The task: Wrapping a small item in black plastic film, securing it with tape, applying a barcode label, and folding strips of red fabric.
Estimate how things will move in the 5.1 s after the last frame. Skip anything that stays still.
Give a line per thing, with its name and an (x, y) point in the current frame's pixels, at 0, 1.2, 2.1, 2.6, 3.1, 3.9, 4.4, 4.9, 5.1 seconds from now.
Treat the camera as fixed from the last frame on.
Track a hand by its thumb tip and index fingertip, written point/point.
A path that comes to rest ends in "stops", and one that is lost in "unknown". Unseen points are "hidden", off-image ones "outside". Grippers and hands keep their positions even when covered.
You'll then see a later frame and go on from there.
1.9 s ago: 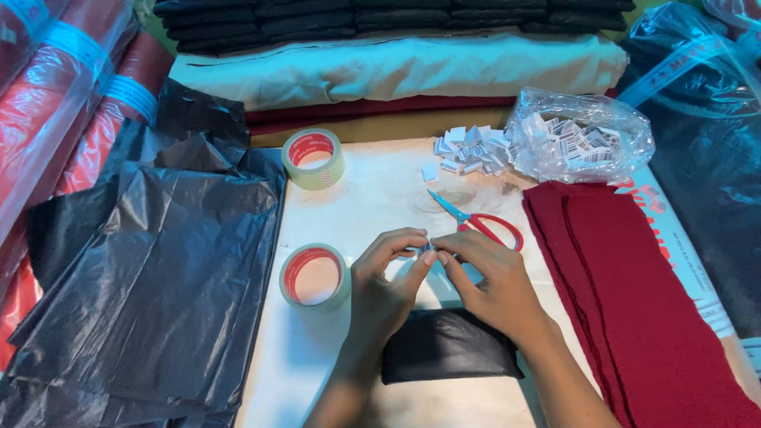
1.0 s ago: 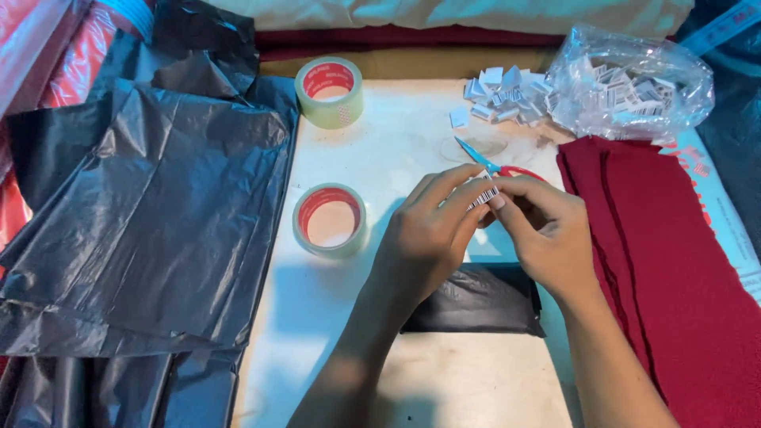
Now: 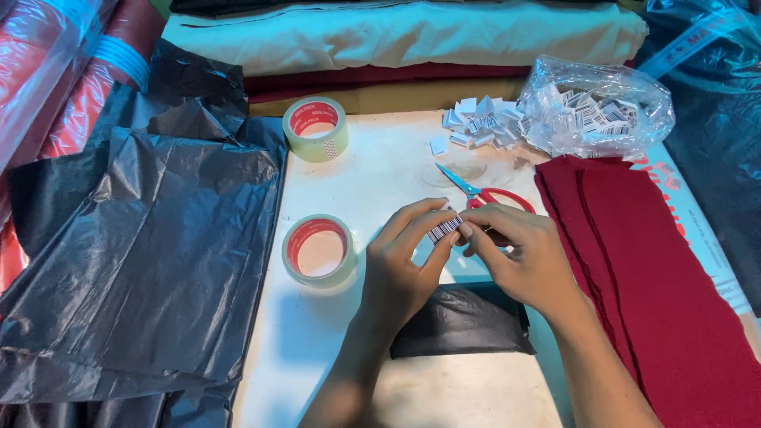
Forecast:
white barcode label: (445, 227) (443, 230) (447, 234) (448, 235) (446, 236) (434, 234) (419, 238) (423, 240) (428, 233)
left hand: (454, 232)/(454, 214) (455, 233)/(455, 215) (460, 239)/(458, 221) (462, 238)/(460, 220) (461, 236)/(458, 220) (450, 237)/(446, 224) (431, 240)/(427, 228) (436, 240)/(434, 225) (440, 236)/(436, 219)
right hand: (468, 221)/(448, 219) (465, 227)/(451, 219) (469, 229)/(455, 224) (472, 228)/(456, 224) (469, 228)/(455, 225) (461, 211)/(452, 212) (444, 234)/(442, 221) (438, 236)/(434, 226) (440, 234)/(436, 226)

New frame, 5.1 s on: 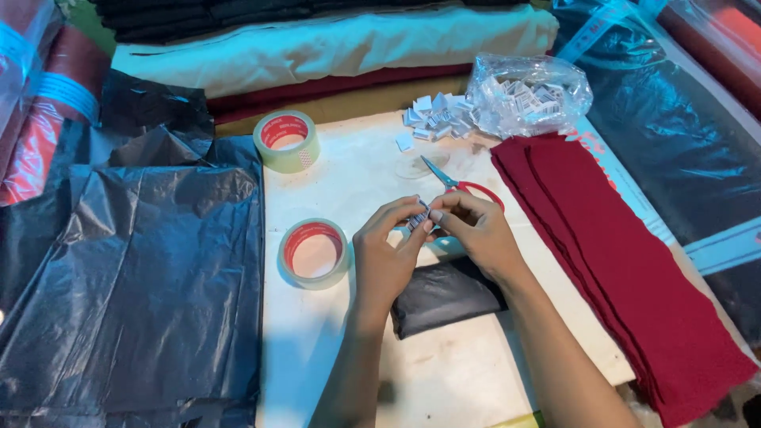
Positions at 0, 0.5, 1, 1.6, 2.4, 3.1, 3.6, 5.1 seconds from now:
white barcode label: (417, 219) (431, 211) (427, 201) (422, 209) (425, 213) (427, 212) (426, 215) (434, 210)
left hand: (429, 219)/(423, 204) (443, 211)/(436, 201) (436, 202)/(430, 190) (433, 206)/(432, 201) (434, 212)/(433, 203) (440, 211)/(438, 204) (436, 212)/(435, 204) (429, 209)/(434, 211)
right hand: (427, 218)/(423, 211) (441, 213)/(437, 207) (436, 198)/(429, 198) (436, 210)/(429, 205) (436, 210)/(431, 208) (444, 211)/(438, 209) stops

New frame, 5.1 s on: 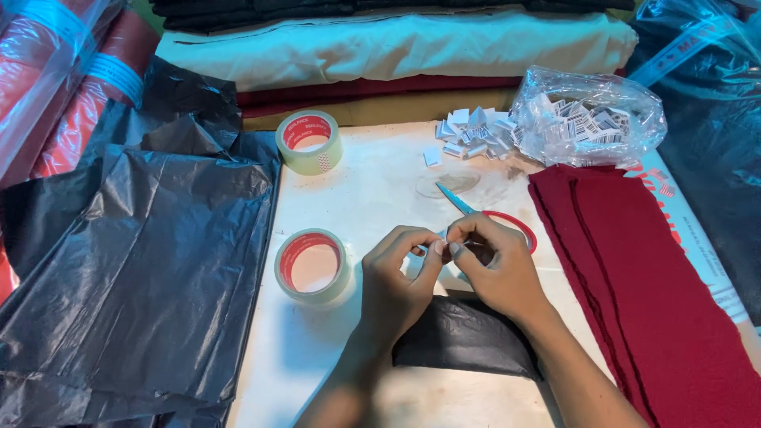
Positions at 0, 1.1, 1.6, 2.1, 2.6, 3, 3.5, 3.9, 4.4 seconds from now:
left hand: (435, 241)/(439, 244) (422, 232)/(427, 240) (411, 227)/(419, 225) (426, 238)/(421, 221) (432, 238)/(430, 236) (437, 244)/(437, 239) (439, 243)/(434, 235) (443, 238)/(439, 233) (444, 241)/(444, 237)
right hand: (450, 247)/(449, 243) (447, 244)/(440, 238) (445, 252)/(434, 231) (452, 257)/(441, 239) (458, 245)/(443, 234) (462, 242)/(449, 232) (451, 234)/(451, 214) (448, 237)/(444, 228) (449, 239)/(444, 233)

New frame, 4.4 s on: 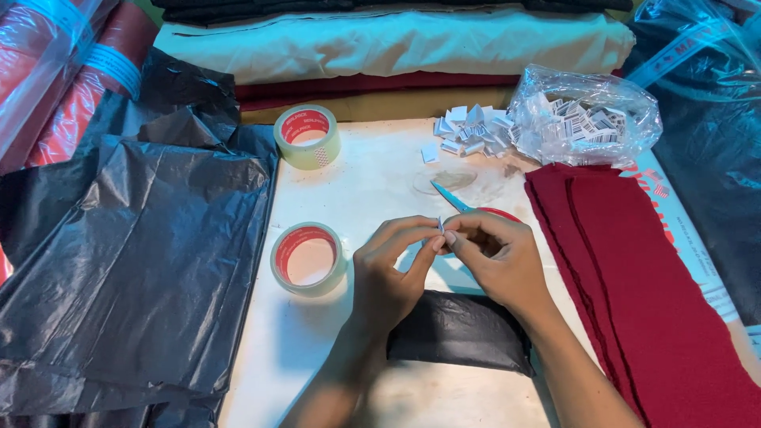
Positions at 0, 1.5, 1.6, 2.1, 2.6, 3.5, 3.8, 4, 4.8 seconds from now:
right hand: (446, 235)/(440, 230) (442, 232)/(434, 229) (441, 232)/(435, 230) (443, 232)/(436, 228) (441, 235)/(437, 229) (444, 236)/(440, 230) (442, 233)/(440, 226) (444, 232)/(443, 227) (446, 238)/(447, 244)

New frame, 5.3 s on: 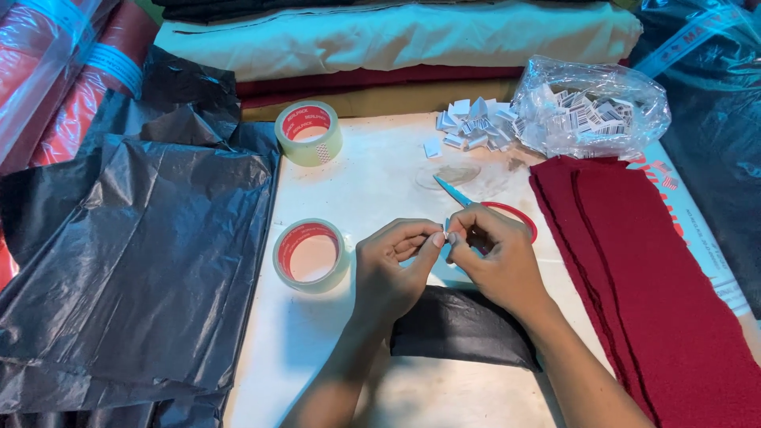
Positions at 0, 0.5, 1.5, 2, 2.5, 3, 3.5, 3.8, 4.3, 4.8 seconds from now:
white barcode label: (447, 231) (455, 214) (480, 243) (473, 335) (463, 329) (462, 331) (466, 332) (464, 329) (466, 334) (468, 336)
left hand: (440, 235)/(438, 231) (402, 227)/(414, 233) (467, 268)/(466, 260) (455, 340)/(453, 338) (449, 332)/(443, 334) (435, 336)/(443, 319) (457, 354)/(466, 304) (459, 353)/(464, 302) (467, 380)/(465, 308) (455, 381)/(444, 323)
right hand: (450, 237)/(449, 240) (478, 224)/(469, 231) (494, 240)/(477, 237) (479, 320)/(471, 334) (476, 328)/(470, 309) (483, 331)/(479, 313) (464, 365)/(470, 304) (459, 366)/(466, 305) (464, 376)/(466, 309) (508, 377)/(498, 314)

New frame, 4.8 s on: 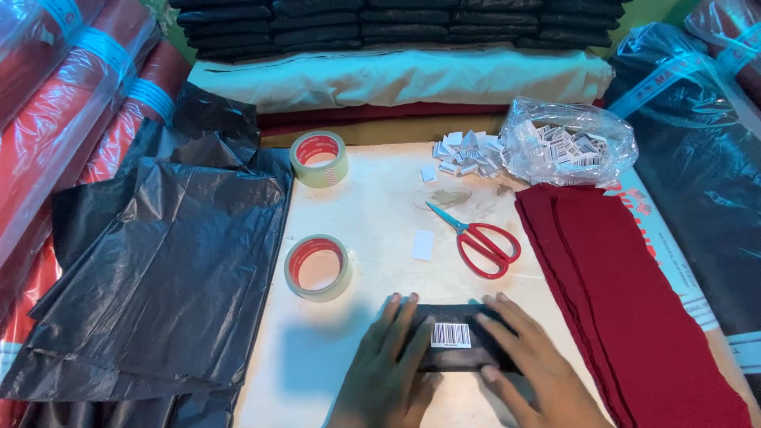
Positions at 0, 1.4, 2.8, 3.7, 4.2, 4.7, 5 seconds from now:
white barcode label: (451, 335) (246, 94) outside outside outside hidden hidden
black plastic-wrapped package: (453, 339) (252, 91) outside outside outside hidden hidden
left hand: (439, 375)/(430, 323) (203, 126)/(177, 94) outside outside (154, 4)/outside outside (545, 3)/outside
right hand: (486, 372)/(477, 316) (313, 120)/(314, 67) outside outside outside outside outside

